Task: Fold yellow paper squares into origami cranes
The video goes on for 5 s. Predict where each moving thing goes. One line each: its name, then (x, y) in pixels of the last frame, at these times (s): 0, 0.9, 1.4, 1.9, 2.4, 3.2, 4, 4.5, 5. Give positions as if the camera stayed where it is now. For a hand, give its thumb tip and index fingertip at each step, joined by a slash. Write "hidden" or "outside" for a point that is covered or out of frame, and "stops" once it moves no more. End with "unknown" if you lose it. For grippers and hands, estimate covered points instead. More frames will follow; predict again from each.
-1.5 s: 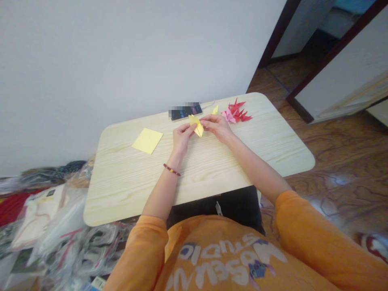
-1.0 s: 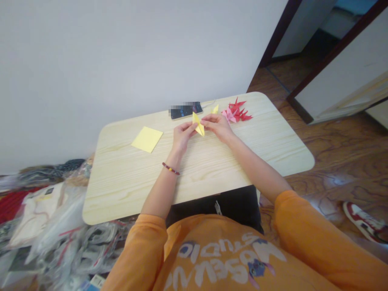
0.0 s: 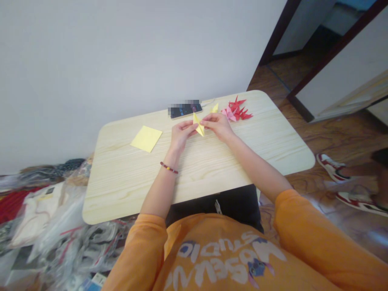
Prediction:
partly folded yellow paper crane: (199, 124) (198, 127) (194, 125) (192, 123) (190, 121) (183, 119) (193, 125) (198, 132) (198, 134)
left hand: (199, 125)/(196, 122) (199, 125)/(195, 123) (195, 123)/(190, 121) (192, 122)/(187, 119) (191, 121)/(188, 119) (184, 120)/(180, 118) (193, 124)/(188, 122) (199, 132)/(194, 127) (200, 134)/(195, 128)
right hand: (199, 123)/(203, 121) (197, 124)/(203, 121) (195, 126)/(199, 129) (194, 129)/(197, 131) (194, 129)/(196, 132) (196, 135)/(199, 134) (197, 128)/(200, 131) (198, 123)/(199, 126) (196, 126)/(198, 127)

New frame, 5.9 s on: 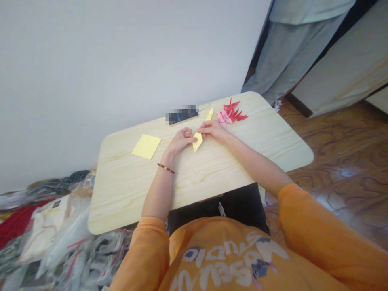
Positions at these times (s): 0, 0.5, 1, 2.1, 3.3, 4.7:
partly folded yellow paper crane: (198, 141) (196, 138) (197, 133) (189, 125) (194, 131) (198, 132)
left hand: (199, 141)/(192, 134) (204, 139)/(191, 134) (204, 136)/(194, 132) (186, 124)/(178, 125) (197, 131)/(190, 127) (196, 129)/(192, 134)

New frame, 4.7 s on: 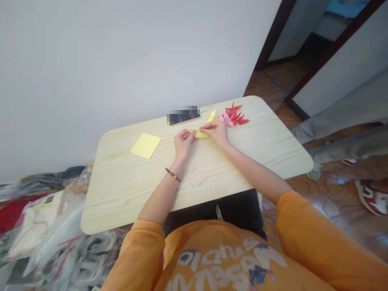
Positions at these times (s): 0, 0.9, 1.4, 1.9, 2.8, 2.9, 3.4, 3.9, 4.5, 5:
left hand: (197, 130)/(193, 135) (197, 131)/(193, 135) (197, 130)/(192, 134) (195, 128)/(191, 133) (195, 129)/(192, 131) (195, 128)/(192, 132) (195, 130)/(192, 132) (198, 132)/(193, 127) stops

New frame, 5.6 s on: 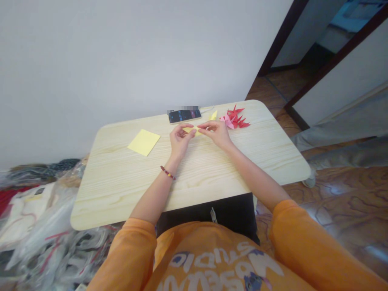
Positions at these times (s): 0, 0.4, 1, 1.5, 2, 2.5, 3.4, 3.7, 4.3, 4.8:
partly folded yellow paper crane: (194, 130) (195, 132) (195, 132) (195, 131) (194, 132) (194, 133) (199, 135) (199, 136) (199, 131) (198, 132)
left hand: (197, 130)/(191, 127) (198, 132)/(196, 128) (198, 133)/(197, 130) (198, 132)/(197, 130) (199, 132)/(197, 131) (198, 133)/(197, 133) (198, 132)/(194, 132) (199, 135)/(195, 135) (198, 134)/(194, 134) (198, 131)/(194, 131)
right hand: (197, 129)/(197, 127) (199, 129)/(200, 128) (199, 130)/(200, 128) (200, 131)/(199, 132) (199, 132)/(201, 133) (198, 133)/(202, 135) (201, 130)/(202, 131) (201, 133)/(202, 133) (199, 130)/(203, 123) (199, 130)/(201, 127)

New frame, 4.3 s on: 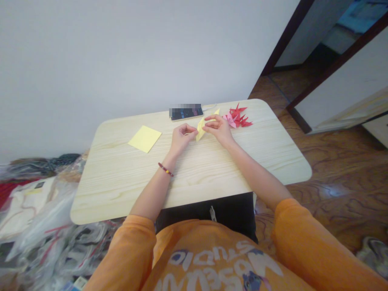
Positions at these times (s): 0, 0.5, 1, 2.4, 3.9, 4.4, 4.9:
left hand: (200, 132)/(196, 132) (199, 129)/(196, 129) (201, 129)/(196, 134) (197, 125)/(196, 126) (201, 130)/(198, 127) (198, 128)/(197, 127) (197, 126)/(193, 124)
right hand: (201, 128)/(205, 122) (200, 128)/(203, 125) (203, 127)/(202, 129) (201, 125)/(202, 126) (198, 131)/(202, 130) (200, 133)/(202, 130) (199, 128)/(201, 124)

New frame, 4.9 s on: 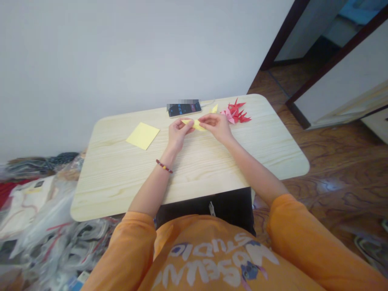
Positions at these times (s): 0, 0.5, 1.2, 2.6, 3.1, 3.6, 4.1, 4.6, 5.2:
left hand: (195, 122)/(191, 121) (198, 124)/(191, 119) (197, 125)/(196, 123) (200, 123)/(196, 123) (199, 124)/(197, 123) (200, 125)/(195, 124) (201, 125)/(197, 125) (196, 122)/(194, 123) (201, 125)/(196, 126)

